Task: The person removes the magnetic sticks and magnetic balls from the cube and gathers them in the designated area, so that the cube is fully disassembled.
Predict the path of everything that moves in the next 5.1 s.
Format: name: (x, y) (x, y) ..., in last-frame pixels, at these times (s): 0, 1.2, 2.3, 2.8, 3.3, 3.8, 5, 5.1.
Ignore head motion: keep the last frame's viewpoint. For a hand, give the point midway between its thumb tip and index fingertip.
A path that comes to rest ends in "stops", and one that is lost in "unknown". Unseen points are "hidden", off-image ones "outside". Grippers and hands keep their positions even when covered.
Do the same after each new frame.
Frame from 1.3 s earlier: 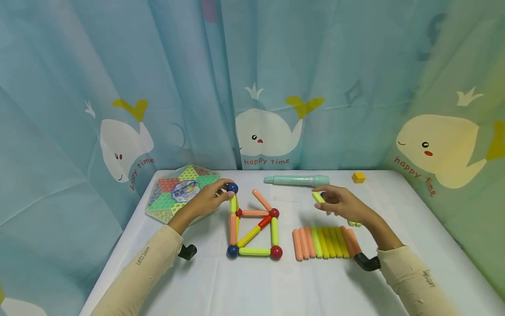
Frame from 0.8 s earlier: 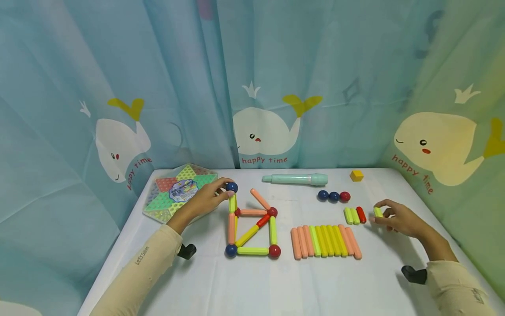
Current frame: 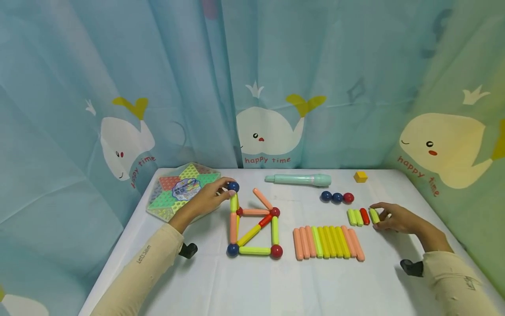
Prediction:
long pink magnetic stick: (263, 198) (263, 198) (268, 195) (277, 196) (320, 201) (376, 239) (363, 245) (363, 244)
right hand: (382, 218) (360, 195) (281, 208) (287, 205) (329, 214) (391, 253) (374, 250) (374, 250)

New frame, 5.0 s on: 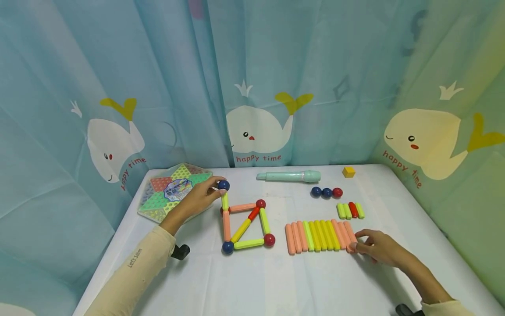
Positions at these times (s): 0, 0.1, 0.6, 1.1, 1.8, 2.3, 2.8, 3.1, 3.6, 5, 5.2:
right hand: (362, 241) (362, 241) (364, 245) (364, 244) (365, 243) (365, 243) (324, 212) (258, 183) (228, 187) (233, 186) (236, 190)

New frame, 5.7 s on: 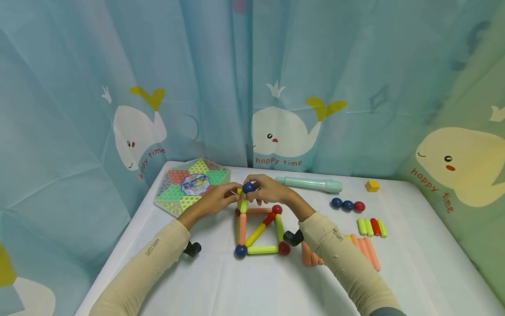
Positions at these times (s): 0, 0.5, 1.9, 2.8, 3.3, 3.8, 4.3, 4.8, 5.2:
blue magnetic ball: (249, 188) (248, 188) (292, 185) (374, 206) stops
right hand: (254, 194) (253, 195) (297, 187) (383, 207) (380, 208) (382, 208) (363, 190) (264, 203) (254, 213)

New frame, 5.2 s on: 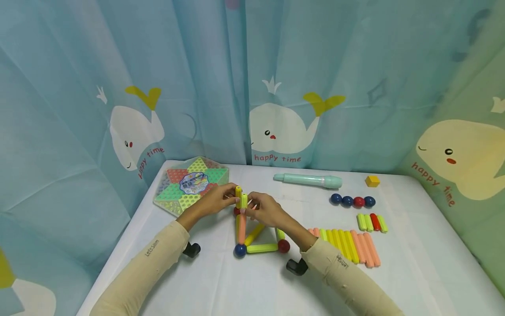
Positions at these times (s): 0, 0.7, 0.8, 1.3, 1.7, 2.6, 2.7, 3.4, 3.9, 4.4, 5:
short lime-green magnetic stick: (244, 203) (278, 198) (305, 200) (406, 228) (398, 225) (390, 226) stops
long pink magnetic stick: (242, 229) (242, 229) (242, 229) (242, 229) (242, 229) (242, 229) (242, 229) (242, 229) (242, 228) (242, 232) (266, 229)
right hand: (252, 210) (286, 201) (312, 200) (411, 227) (404, 227) (406, 224) (409, 222) (272, 225) (249, 239) (248, 243) (273, 236)

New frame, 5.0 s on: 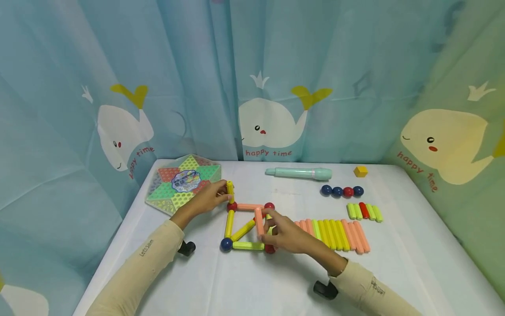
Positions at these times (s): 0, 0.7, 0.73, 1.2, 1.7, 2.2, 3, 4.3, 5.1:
long pink magnetic stick: (260, 223) (295, 233) (295, 233) (292, 233) (291, 235) (293, 229) stops
long yellow magnetic stick: (230, 192) (230, 192) (230, 192) (230, 192) (230, 192) (231, 192) (231, 191) (377, 215) (370, 239)
left hand: (242, 194) (242, 194) (242, 194) (242, 194) (242, 194) (242, 197) (244, 206) stops
right hand: (266, 229) (302, 227) (302, 227) (298, 232) (297, 235) (293, 220) (240, 195) (382, 211) (379, 239)

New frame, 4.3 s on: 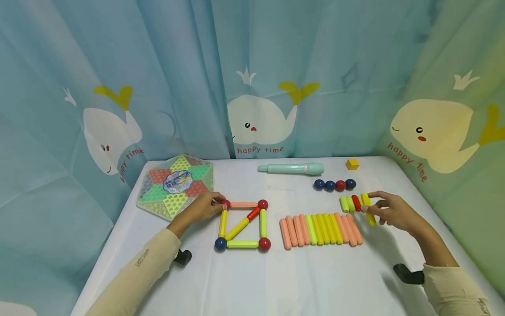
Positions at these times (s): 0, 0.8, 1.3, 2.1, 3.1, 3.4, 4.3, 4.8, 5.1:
long yellow magnetic stick: (368, 209) (362, 232) stops
red magnetic ball: (264, 244) (264, 244) (264, 244) (264, 244) (264, 243) (265, 243) (268, 242) (293, 236) (341, 191)
right hand: (373, 204) (371, 231) (371, 232) (283, 244) (268, 245) (267, 246) (269, 244) (298, 237) (346, 193)

